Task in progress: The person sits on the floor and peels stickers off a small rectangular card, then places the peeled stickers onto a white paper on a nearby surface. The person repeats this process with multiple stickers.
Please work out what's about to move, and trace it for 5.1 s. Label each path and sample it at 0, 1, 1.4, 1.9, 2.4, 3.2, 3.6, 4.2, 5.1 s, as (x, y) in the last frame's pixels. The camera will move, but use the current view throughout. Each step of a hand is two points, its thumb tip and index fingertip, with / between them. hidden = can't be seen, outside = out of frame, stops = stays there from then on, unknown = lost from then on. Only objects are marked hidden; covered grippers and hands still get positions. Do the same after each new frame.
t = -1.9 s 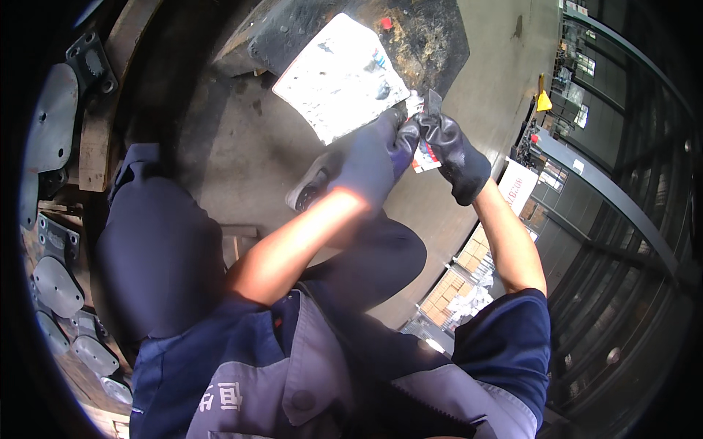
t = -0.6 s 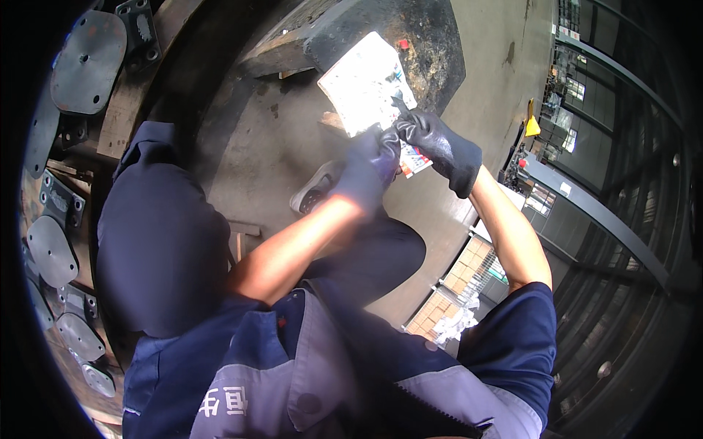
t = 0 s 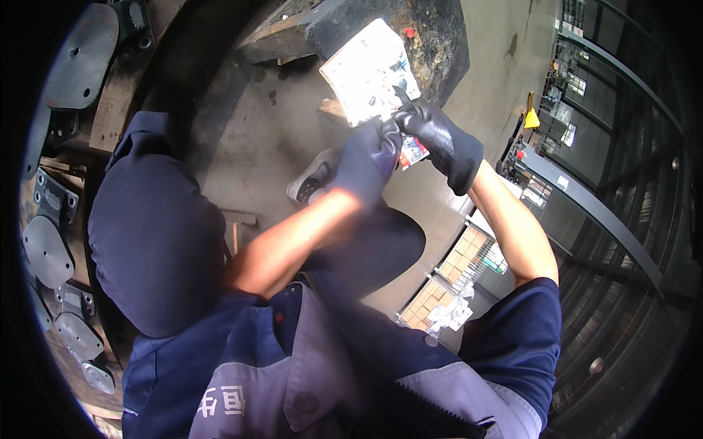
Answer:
red, white and blue adhesive tube: (408, 145) (416, 150) (410, 146) (407, 144) (407, 143) (408, 146) (408, 144) (406, 144) (396, 162)
thin dark metal scraper blade: (402, 97) (401, 97) (398, 94) (395, 94) (398, 90) (392, 96) (390, 95) (393, 92) (427, 86)
left hand: (396, 124)/(393, 137) (396, 130)/(391, 118) (396, 124)/(391, 126) (393, 122)/(388, 125) (393, 117)/(389, 123) (393, 121)/(394, 122) (393, 116)/(394, 115) (387, 116)/(378, 104) (380, 132)/(371, 115)
right hand: (399, 121)/(391, 124) (407, 119)/(397, 115) (408, 115)/(395, 118) (406, 114)/(392, 118) (408, 113)/(395, 112) (410, 114)/(412, 121) (407, 113)/(408, 119) (410, 111)/(406, 116) (332, 88)/(325, 34)

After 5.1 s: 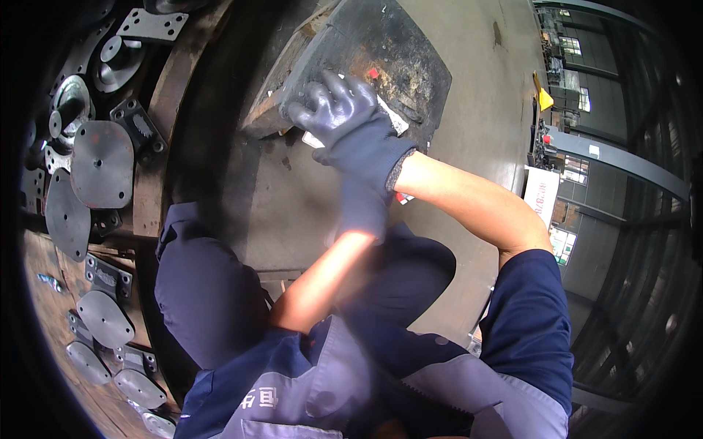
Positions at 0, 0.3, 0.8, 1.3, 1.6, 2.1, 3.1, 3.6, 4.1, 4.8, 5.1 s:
red, white and blue adhesive tube: (402, 195) (401, 172) (392, 150) (394, 138) (394, 128) (395, 122) (395, 124) (401, 121) (416, 120) (393, 126) (398, 123)
left hand: (379, 172)/(368, 160) (378, 150)/(370, 141) (379, 136)/(377, 132) (369, 158)/(372, 155) (365, 154)/(373, 150) (386, 168)/(384, 172) (381, 162)/(384, 159) (388, 164)/(387, 162) (412, 148)/(405, 159) (394, 144)/(393, 150) (390, 145)/(386, 153)
right hand: (319, 151)/(296, 108) (332, 105)/(331, 57) (411, 161)/(403, 168) (419, 154)/(409, 156) (406, 162)/(410, 143) (401, 154)/(401, 147) (402, 144)/(403, 135) (409, 152)/(406, 150) (405, 145)/(405, 146) (392, 146)/(393, 154) (393, 146)/(394, 154)

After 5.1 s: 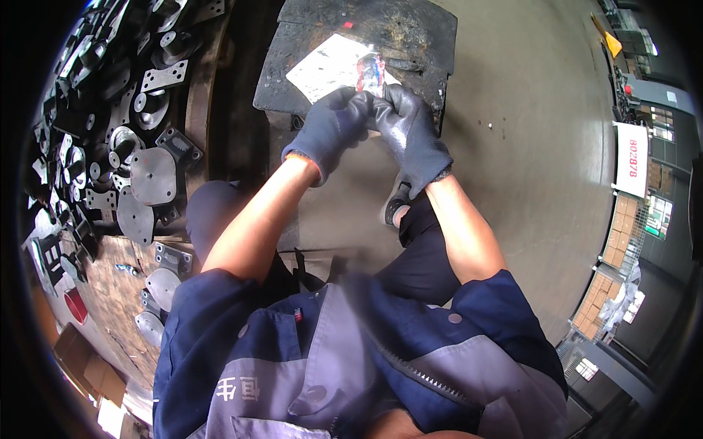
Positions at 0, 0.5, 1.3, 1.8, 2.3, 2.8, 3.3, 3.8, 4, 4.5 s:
red, white and blue adhesive tube: (371, 75) (379, 78) (367, 89) (379, 96) (376, 92) (379, 98) (381, 99) (382, 99) (387, 102) (377, 94)
left hand: (366, 99)/(371, 108) (377, 107)/(379, 120) (369, 113)/(370, 134) (391, 121)/(391, 133) (383, 121)/(378, 134) (387, 119)/(391, 127) (381, 110)/(383, 120) (386, 117)/(390, 127) (389, 121)/(388, 123) (369, 131)/(375, 133)
right hand: (376, 100)/(382, 107) (389, 107)/(383, 112) (380, 112)/(378, 124) (395, 109)/(384, 114) (389, 106)/(386, 116) (390, 114)/(387, 124) (391, 118)/(391, 128) (394, 117)/(392, 125) (397, 115)/(391, 123) (398, 115)/(398, 113)

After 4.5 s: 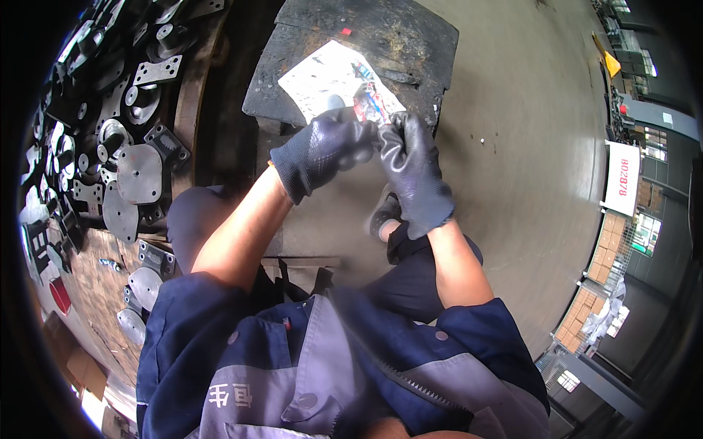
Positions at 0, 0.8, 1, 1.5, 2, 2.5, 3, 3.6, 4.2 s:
red, white and blue adhesive tube: (370, 106) (376, 117) (378, 111) (381, 113) (390, 113) (389, 113) (389, 112) (392, 112) (388, 102)
left hand: (359, 144)/(365, 148) (383, 136)/(379, 150) (383, 128)/(378, 147) (385, 133)/(389, 144) (397, 124)/(400, 135) (389, 124)/(393, 137) (398, 127)/(399, 134) (394, 131)/(391, 137) (400, 128)/(397, 137)
right hand: (390, 130)/(390, 128) (386, 126)/(380, 132) (387, 121)/(380, 128) (394, 118)/(391, 129) (400, 119)/(391, 127) (400, 118)/(396, 125) (402, 116)/(398, 124) (399, 118)/(389, 123) (404, 116)/(397, 113)

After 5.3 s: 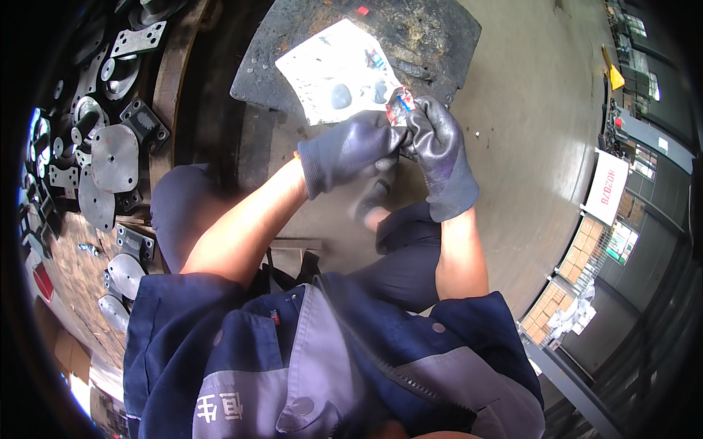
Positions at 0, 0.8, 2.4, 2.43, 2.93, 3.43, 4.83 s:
red, white and blue adhesive tube: (400, 106) (385, 107) (393, 103) stops
left hand: (413, 141)/(401, 151) (398, 119)/(399, 135) (397, 119)/(396, 128) (397, 119)/(396, 127) (403, 114)/(405, 126) (399, 118)/(398, 127) (393, 113)/(394, 129)
right hand: (413, 111)/(400, 110) (400, 118)/(392, 124) (405, 123)/(393, 120) (405, 123)/(393, 120) (409, 107)/(397, 114) (404, 119)/(392, 118) (408, 105)/(394, 112)

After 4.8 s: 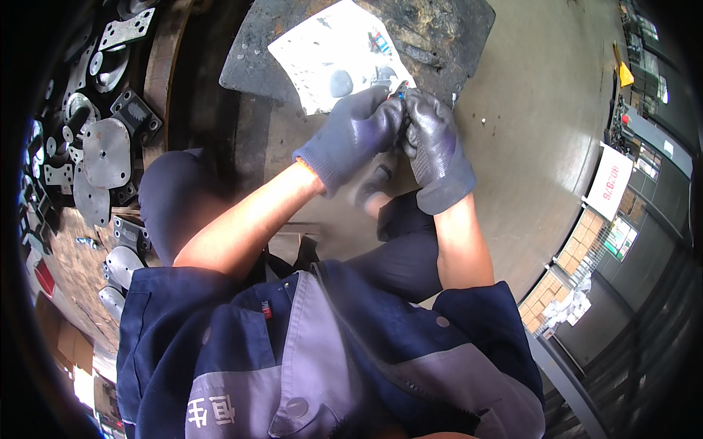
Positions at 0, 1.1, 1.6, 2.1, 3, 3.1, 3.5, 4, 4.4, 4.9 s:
left hand: (397, 103)/(397, 119) (391, 104)/(390, 108) (398, 89)/(398, 115) (395, 113)/(388, 127) (393, 115)/(387, 126) (394, 111)/(387, 123) (387, 108)/(381, 120) (399, 108)/(391, 106) (399, 113)/(388, 117) (392, 107)/(387, 95)
right hand: (413, 94)/(398, 101) (402, 109)/(396, 117) (405, 111)/(416, 106) (405, 106)/(410, 106) (410, 111)/(406, 115) (411, 110)/(409, 114) (403, 112)/(406, 108) (418, 113)/(411, 106) (419, 114)/(414, 108) (416, 111)/(408, 106)

